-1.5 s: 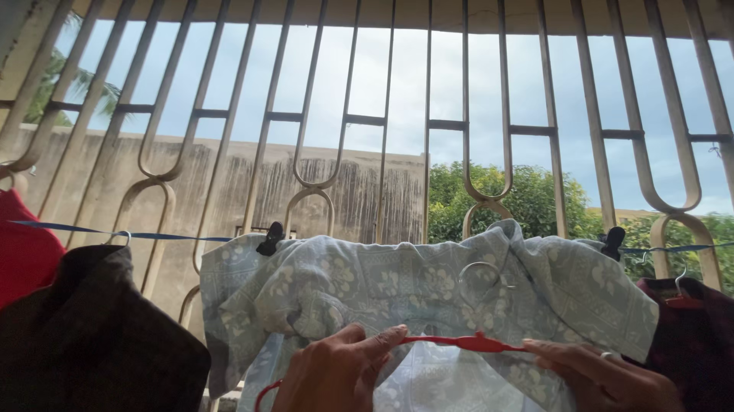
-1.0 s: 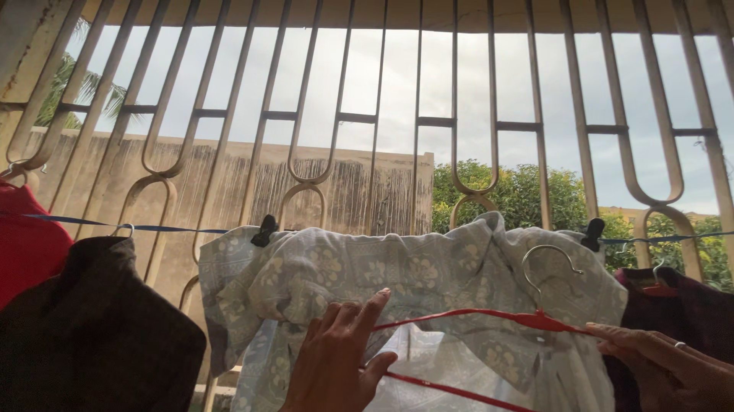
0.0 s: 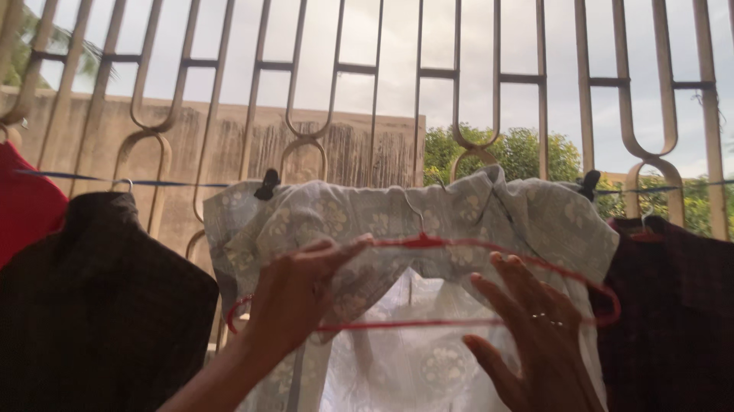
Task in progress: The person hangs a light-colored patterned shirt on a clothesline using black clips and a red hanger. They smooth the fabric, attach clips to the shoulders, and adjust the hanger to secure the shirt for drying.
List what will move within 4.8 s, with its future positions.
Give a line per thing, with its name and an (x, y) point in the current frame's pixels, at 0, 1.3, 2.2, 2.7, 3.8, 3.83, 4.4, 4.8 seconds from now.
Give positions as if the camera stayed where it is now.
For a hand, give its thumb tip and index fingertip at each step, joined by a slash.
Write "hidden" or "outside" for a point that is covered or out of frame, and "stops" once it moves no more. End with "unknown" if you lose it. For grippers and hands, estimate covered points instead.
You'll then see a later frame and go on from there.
red hanger with metal hook: (423, 243) (384, 352) (401, 330) (424, 315) (536, 289) (534, 285) (429, 208) (412, 207)
light floral patterned shirt: (413, 298) (413, 298) (413, 298) (413, 298) (405, 323) (405, 323) (394, 283) (401, 289)
left hand: (327, 268)/(365, 235) (307, 376)/(343, 346) (322, 354)/(358, 321) (336, 336)/(377, 305) (338, 243)/(336, 205) (336, 235)/(333, 197) (358, 158)/(367, 97) (341, 212)/(357, 153)
right hand: (470, 342)/(481, 282) outside outside/(405, 403) (431, 323)/(434, 309) (546, 305)/(550, 287) (542, 301)/(546, 282) (432, 216)/(438, 205) (417, 214)/(418, 205)

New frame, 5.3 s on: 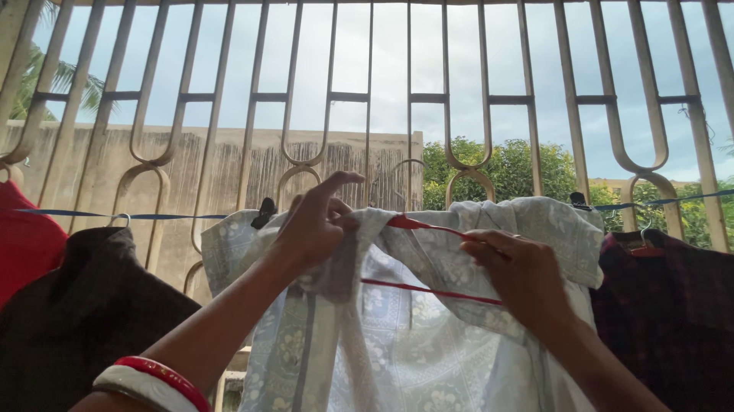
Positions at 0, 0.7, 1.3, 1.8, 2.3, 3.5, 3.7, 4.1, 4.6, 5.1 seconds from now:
red hanger with metal hook: (404, 223) (397, 209) (452, 202) (444, 206) (440, 202) (430, 203) (427, 207) (422, 204) (424, 201) (435, 214)
light floral patterned shirt: (407, 318) (424, 297) (437, 271) (431, 273) (434, 269) (432, 273) stops
left hand: (353, 223)/(363, 179) (381, 215)/(369, 168) (439, 219)/(451, 186) (422, 206)/(443, 182) (409, 209)/(432, 175) (417, 206)/(432, 166) (410, 214)/(432, 169) (401, 211)/(424, 169) (409, 208)/(423, 170) (407, 217)/(423, 181)
right hand: (466, 243)/(467, 235) (503, 231)/(500, 227) (507, 213)/(506, 213) (536, 205)/(520, 204) (508, 225)/(509, 201) (516, 212)/(517, 185) (500, 227)/(493, 200) (496, 319)/(481, 233) (509, 241)/(512, 197) (522, 198)/(520, 173)

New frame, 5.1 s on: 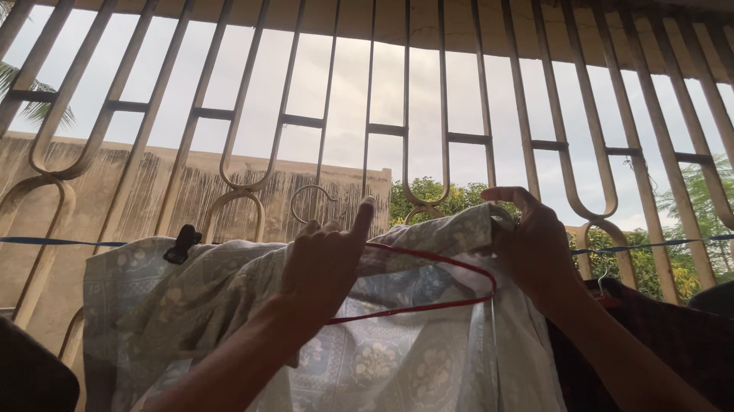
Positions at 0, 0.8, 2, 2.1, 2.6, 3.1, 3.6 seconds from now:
red hanger with metal hook: (376, 246) (386, 240) (371, 320) (371, 318) (342, 252) (349, 242) (337, 246)
light floral patterned shirt: (350, 334) (353, 334) (354, 338) (356, 338) (352, 339) (347, 337) (328, 335)
left hand: (340, 248)/(363, 202) (349, 256)/(373, 196) (363, 260)/(395, 205) (349, 263)/(387, 215) (313, 260)/(327, 199) (341, 243)/(334, 188) (318, 250)/(325, 191)
right hand: (482, 230)/(481, 199) (483, 246)/(494, 211) (421, 268)/(415, 229) (427, 263)/(421, 223) (430, 268)/(430, 230) (431, 275)/(437, 240) (413, 243)/(423, 217)

